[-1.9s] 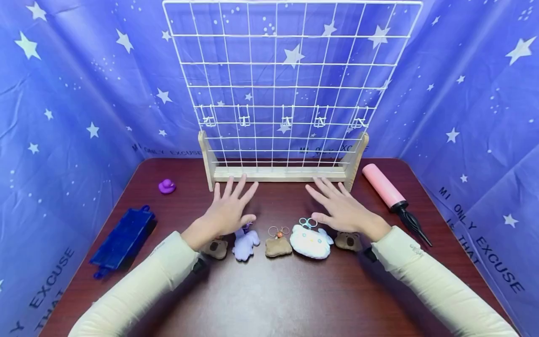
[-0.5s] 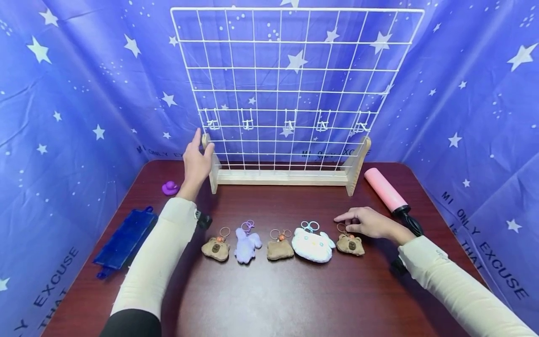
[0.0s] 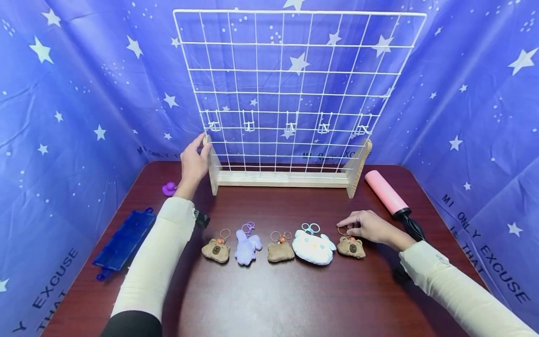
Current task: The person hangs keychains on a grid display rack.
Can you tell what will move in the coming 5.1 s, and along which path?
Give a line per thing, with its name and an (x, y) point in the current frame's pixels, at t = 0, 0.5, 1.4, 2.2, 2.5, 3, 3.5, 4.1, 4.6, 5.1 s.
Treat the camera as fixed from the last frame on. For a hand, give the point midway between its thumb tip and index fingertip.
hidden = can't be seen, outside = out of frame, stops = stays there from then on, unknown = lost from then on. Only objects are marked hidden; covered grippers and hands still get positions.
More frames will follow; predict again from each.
brown capybara plush keychain: (351, 248) (351, 247) (346, 229) (348, 200) (351, 188) (354, 171) (353, 163) (357, 160) (355, 158) (356, 155)
right hand: (347, 230) (349, 231) (353, 208) (361, 183) (364, 168) (368, 151) (370, 138) (373, 132) (375, 133) (376, 147)

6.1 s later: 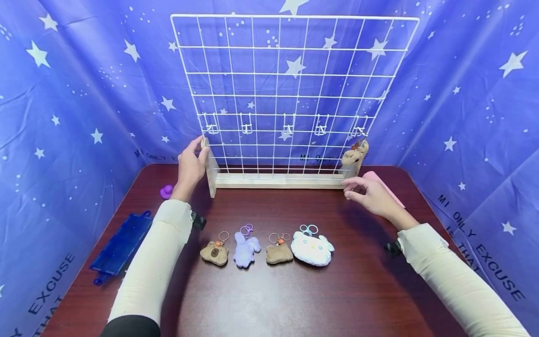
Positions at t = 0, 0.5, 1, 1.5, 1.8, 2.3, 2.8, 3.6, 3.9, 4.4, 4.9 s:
white cat plush keychain: (312, 249) (312, 249) (312, 249) (312, 249) (312, 249) (313, 249) (312, 249) (313, 239) (314, 228) (314, 210) (315, 194)
right hand: (349, 190) (330, 206) (319, 221) (317, 228) (317, 229) (321, 228) (321, 224) (324, 211) (326, 203) (325, 192) (326, 171)

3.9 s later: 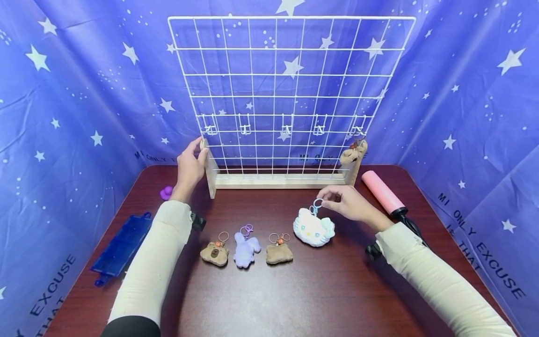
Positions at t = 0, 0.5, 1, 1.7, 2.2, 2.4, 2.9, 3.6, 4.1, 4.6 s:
white cat plush keychain: (313, 228) (313, 209) (314, 194) (316, 164) (318, 162) (316, 161) stops
right hand: (325, 203) (324, 192) (324, 171) (331, 140) (331, 136) (331, 134) (331, 134) (331, 146) (316, 167) (295, 189)

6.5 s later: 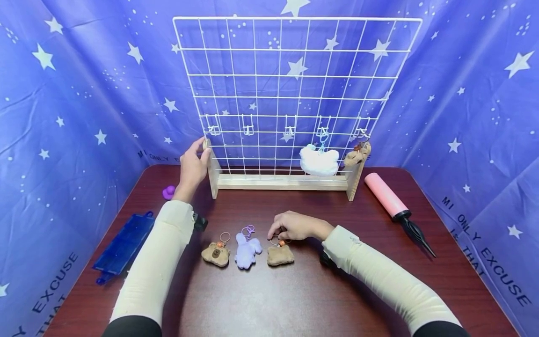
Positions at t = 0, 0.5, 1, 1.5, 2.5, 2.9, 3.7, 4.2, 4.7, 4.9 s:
brown plush keychain with orange bead: (280, 256) (281, 255) (280, 255) (278, 244) (286, 208) (288, 195) (291, 165) (288, 161) (286, 155) (290, 156)
right hand: (278, 241) (279, 239) (277, 236) (280, 221) (288, 190) (289, 175) (296, 138) (296, 134) (300, 136) (302, 137)

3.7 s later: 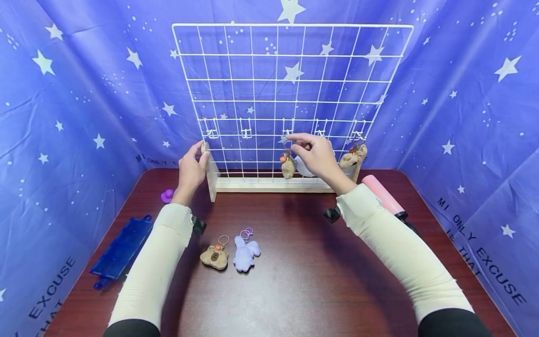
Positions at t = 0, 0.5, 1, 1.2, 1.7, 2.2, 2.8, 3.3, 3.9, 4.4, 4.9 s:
brown plush keychain with orange bead: (288, 168) (285, 163) (283, 157) stops
left hand: (207, 144) (207, 144) (208, 144) (207, 144) (206, 144) (202, 156) (228, 223) (228, 240) (227, 241) (224, 241) (223, 233)
right hand: (293, 141) (293, 137) (297, 138) (299, 140) (321, 138) (369, 135) (379, 144) (369, 147) stops

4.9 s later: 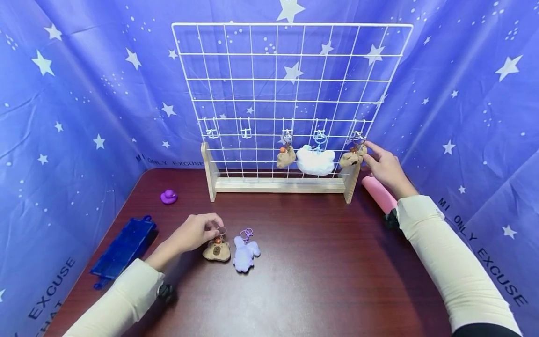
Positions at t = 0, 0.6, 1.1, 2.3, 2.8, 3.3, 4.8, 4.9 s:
brown capybara plush keychain: (216, 250) (227, 218) (235, 201) (245, 159) stops
left hand: (222, 233) (225, 205) (236, 181) (248, 136) (248, 136) (244, 139) (246, 223) (247, 227)

